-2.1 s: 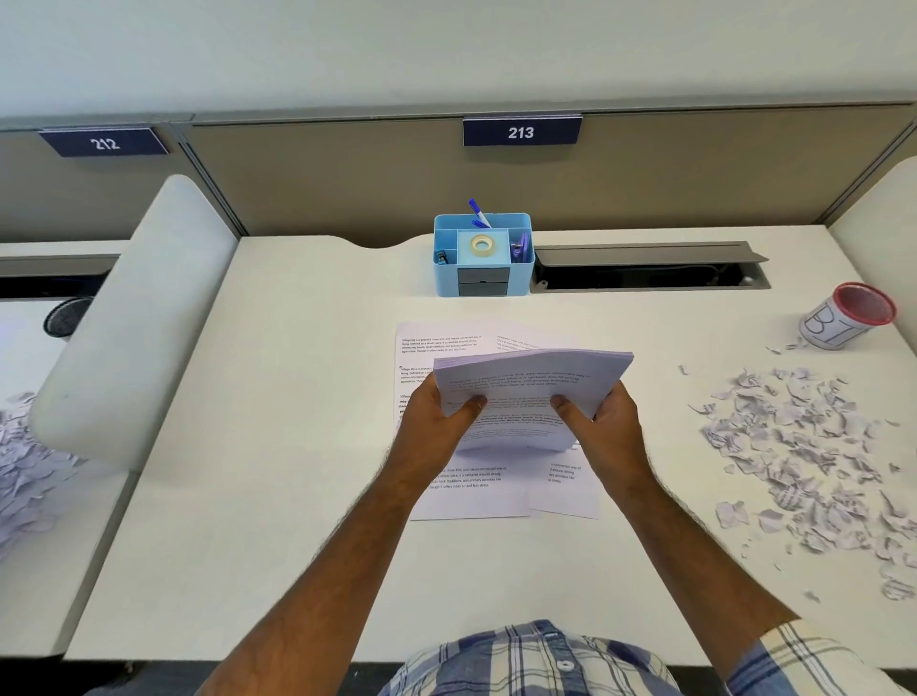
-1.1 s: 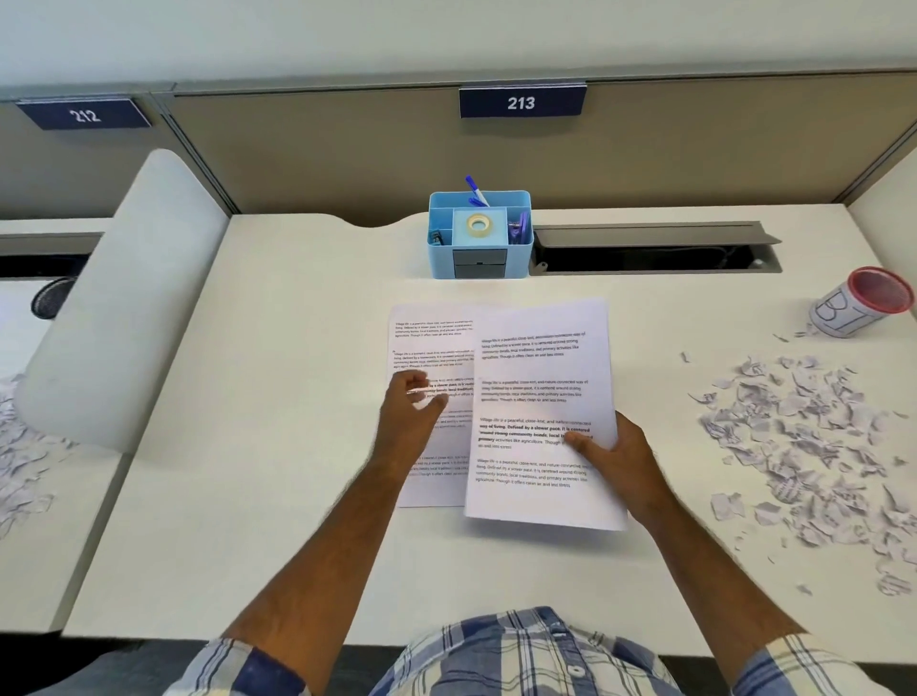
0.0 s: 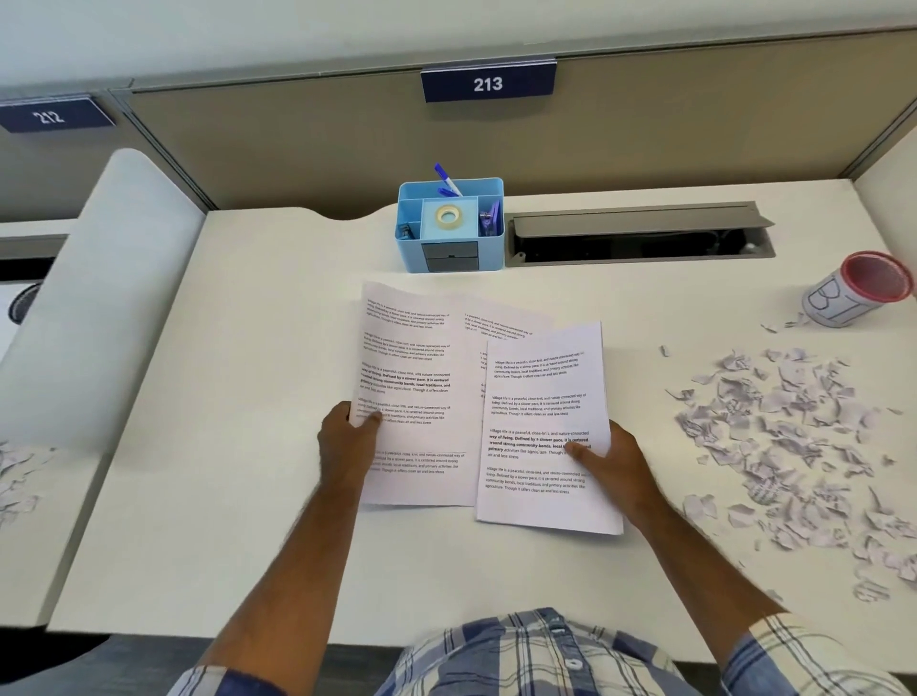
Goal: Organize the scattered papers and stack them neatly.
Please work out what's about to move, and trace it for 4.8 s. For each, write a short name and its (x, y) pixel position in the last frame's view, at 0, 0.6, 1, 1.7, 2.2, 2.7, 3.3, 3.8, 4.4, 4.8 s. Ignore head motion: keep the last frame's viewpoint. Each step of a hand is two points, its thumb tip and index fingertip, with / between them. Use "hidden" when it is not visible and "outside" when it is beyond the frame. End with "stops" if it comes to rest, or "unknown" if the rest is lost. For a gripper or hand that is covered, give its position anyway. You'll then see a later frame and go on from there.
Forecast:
stack of printed papers: (547, 428) (541, 421) (499, 411) (446, 403) (426, 376) (422, 391) (429, 379) (433, 393) (441, 398) (444, 403)
loose printed sheets: (418, 395) (331, 371) (275, 353) (246, 472) (199, 413) (238, 435) (242, 437) (249, 465) hidden hidden
left hand: (373, 413)/(368, 418) (287, 378)/(289, 386) (261, 367)/(263, 372) (357, 421)/(362, 415) (358, 401)/(355, 377) (376, 412)/(378, 390) (381, 392)/(375, 369) (387, 392)/(380, 363) stops
right hand: (567, 447)/(574, 425) (560, 441)/(568, 420) (515, 430)/(523, 406) (472, 391)/(465, 371) (446, 405)/(456, 375) (461, 410)/(471, 381) (459, 398)/(481, 366) (464, 399)/(486, 370) (472, 403)/(493, 374) (477, 410)/(492, 384)

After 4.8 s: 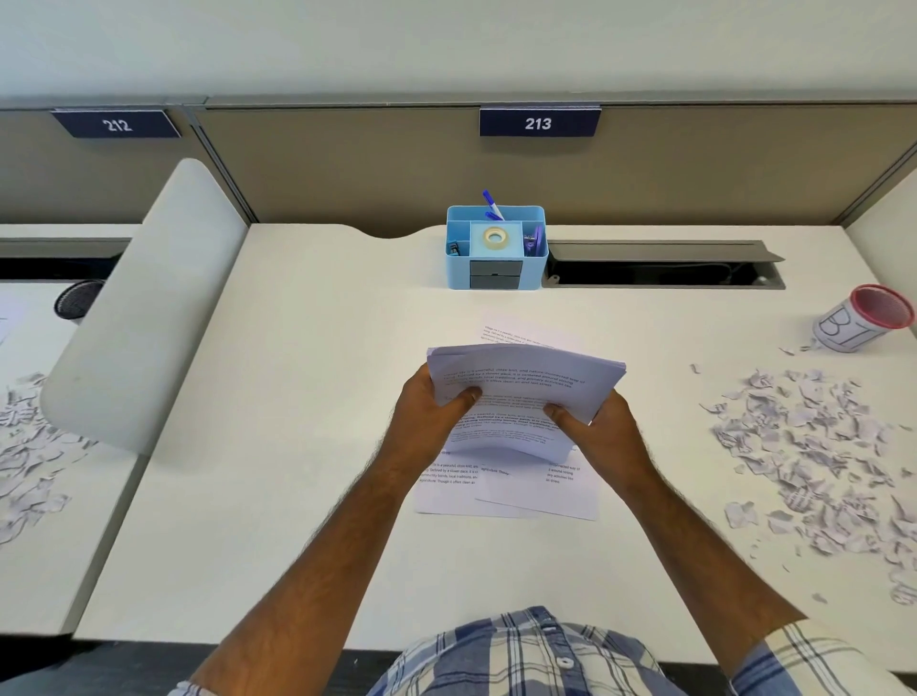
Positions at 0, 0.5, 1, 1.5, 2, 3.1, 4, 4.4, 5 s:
stack of printed papers: (519, 399) (519, 400) (518, 401) (520, 397) (520, 397) (608, 439) (641, 422) (641, 426) (618, 425)
loose printed sheets: (513, 485) (513, 485) (513, 485) (513, 485) (513, 485) (513, 485) (579, 402) (627, 386) (829, 302)
left hand: (474, 386)/(463, 359) (453, 334)/(463, 358) (445, 337)/(461, 359) (446, 333)/(461, 355) (475, 361)/(464, 353) (471, 404)/(438, 394) (448, 434)/(446, 435) (455, 401)/(451, 394) (431, 304)/(434, 288)
right hand: (549, 407)/(560, 384) (544, 414)/(557, 386) (539, 413)/(552, 386) (538, 407)/(553, 383) (539, 405)/(550, 383) (638, 460)/(643, 450) (669, 441)/(670, 429) (667, 443)/(668, 431) (642, 438)/(644, 426)

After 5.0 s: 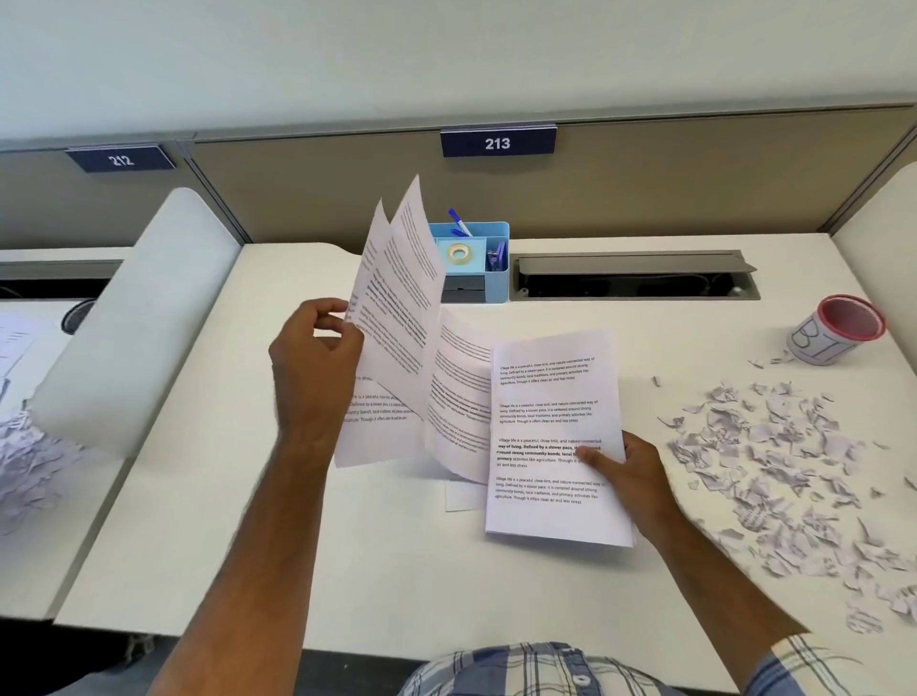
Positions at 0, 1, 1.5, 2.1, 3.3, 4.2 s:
stack of printed papers: (556, 438) (559, 402) (496, 407) (499, 395) (488, 385) (481, 395)
loose printed sheets: (401, 337) (458, 387) (482, 393) (492, 386) hidden hidden
left hand: (341, 322)/(345, 307) (387, 401)/(390, 382) (431, 400)/(433, 393) (438, 398)/(434, 388) (453, 410)/(442, 374) (451, 396)/(437, 369)
right hand: (578, 451)/(583, 440) (566, 393)/(553, 383) (530, 406)/(537, 378) (527, 405)/(542, 374) (514, 401)/(534, 373) (510, 400)/(533, 369)

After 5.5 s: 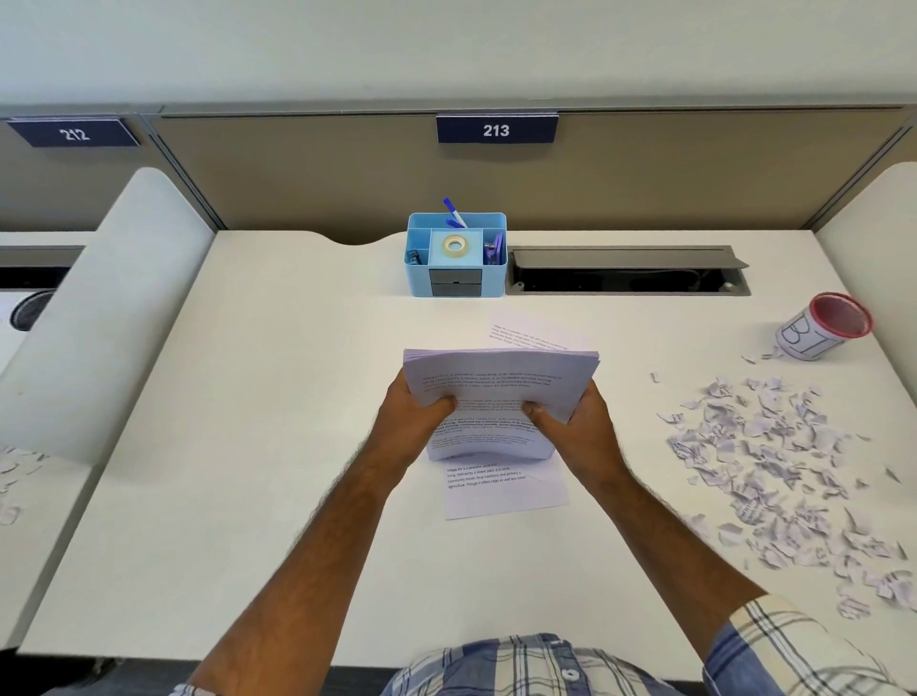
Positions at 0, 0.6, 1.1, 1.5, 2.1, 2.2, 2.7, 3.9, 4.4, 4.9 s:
stack of printed papers: (494, 402) (509, 400) (563, 416) (612, 425) (612, 427) (613, 426) (617, 420) (518, 417) (492, 411) (482, 389)
loose printed sheets: (504, 485) (504, 485) (504, 485) (533, 407) (544, 401) (546, 400) (554, 388) (549, 441) (483, 437) (463, 409)
left hand: (451, 399)/(445, 365) (474, 398)/(465, 385) (497, 394)/(483, 382) (458, 422)/(416, 412) (483, 421)/(443, 405) (481, 419)/(449, 408) (449, 396)/(438, 396) (461, 434)/(465, 418) (446, 422)/(441, 401) (438, 405)/(436, 385)
right hand: (526, 405)/(548, 371) (545, 411)/(557, 383) (606, 445)/(613, 425) (645, 454)/(653, 435) (644, 452)/(650, 434) (644, 451)/(650, 431) (651, 447)/(656, 426) (558, 426)/(563, 397) (518, 440)/(542, 397) (518, 419)/(533, 394)

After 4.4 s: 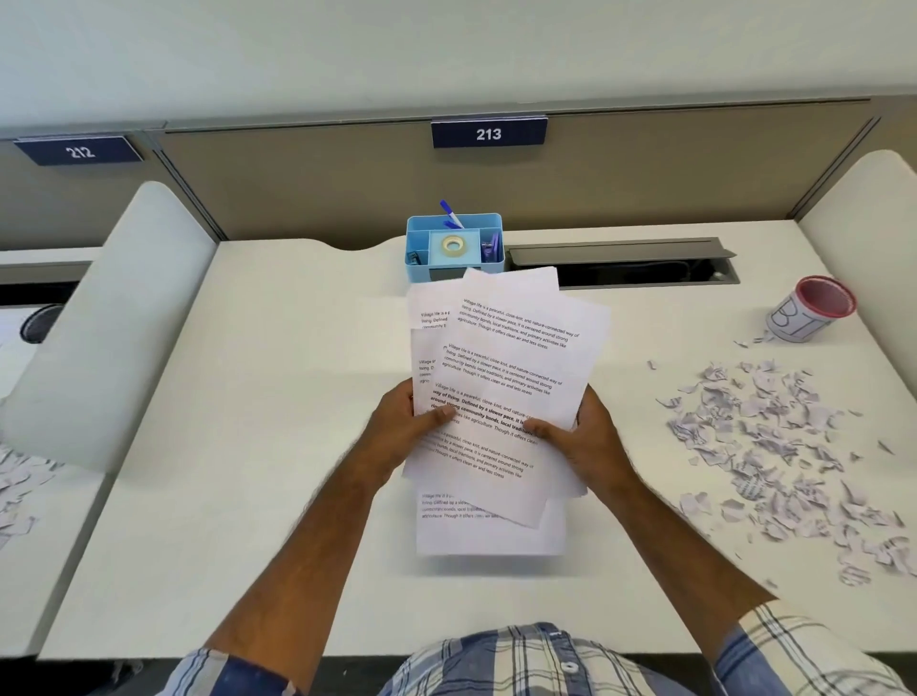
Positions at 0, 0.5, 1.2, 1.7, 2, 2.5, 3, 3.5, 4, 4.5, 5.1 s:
stack of printed papers: (499, 397) (488, 376) (500, 393) (503, 440) (502, 442) (502, 443) (504, 426) (510, 348) (493, 371) (492, 381) (495, 374)
loose printed sheets: (499, 399) (473, 372) (493, 375) hidden hidden hidden hidden hidden hidden hidden hidden
left hand: (455, 409)/(449, 391) (446, 393)/(443, 375) (453, 380)/(437, 369) (438, 452)/(437, 435) (438, 464)/(428, 458) (441, 480)/(435, 463) (457, 437)/(433, 417) (457, 368)/(453, 354) (449, 384)/(444, 368) (451, 401)/(445, 378) (455, 395)/(448, 384)
right hand: (525, 423)/(546, 382) (524, 404)/(537, 379) (526, 399)/(537, 372) (528, 422)/(534, 404) (535, 415)/(535, 407) (525, 425)/(530, 411) (525, 427)/(535, 395) (532, 369)/(542, 343) (522, 374)/(530, 359) (518, 390)/(530, 365) (521, 384)/(529, 365)

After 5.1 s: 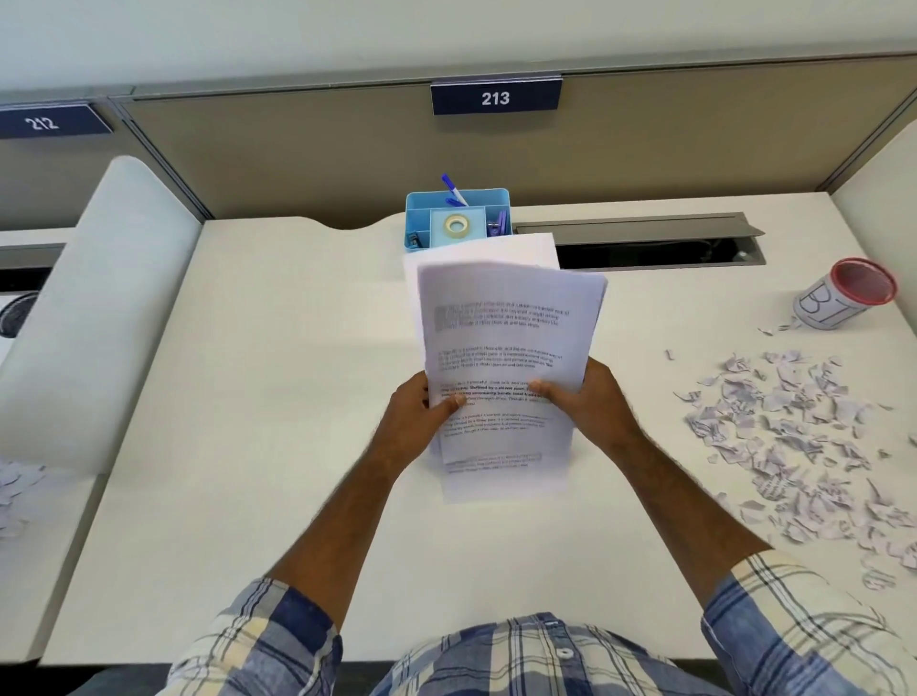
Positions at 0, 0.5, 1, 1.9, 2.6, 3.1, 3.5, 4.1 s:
stack of printed papers: (504, 373) (504, 424) (491, 433) (507, 419) (514, 409) (501, 406) (482, 371) (499, 359)
left hand: (461, 395)/(453, 382) (407, 422)/(417, 432) (424, 446)/(431, 442) (455, 442)/(450, 433) (458, 412)/(452, 427) (410, 399)/(433, 422) (454, 393)/(444, 372) (463, 377)/(457, 350)
right hand: (533, 386)/(541, 363) (534, 427)/(544, 404) (505, 453)/(517, 433) (516, 442)/(516, 433) (509, 448)/(515, 428) (524, 447)/(524, 418) (526, 424)/(526, 392) (542, 382)/(543, 362)

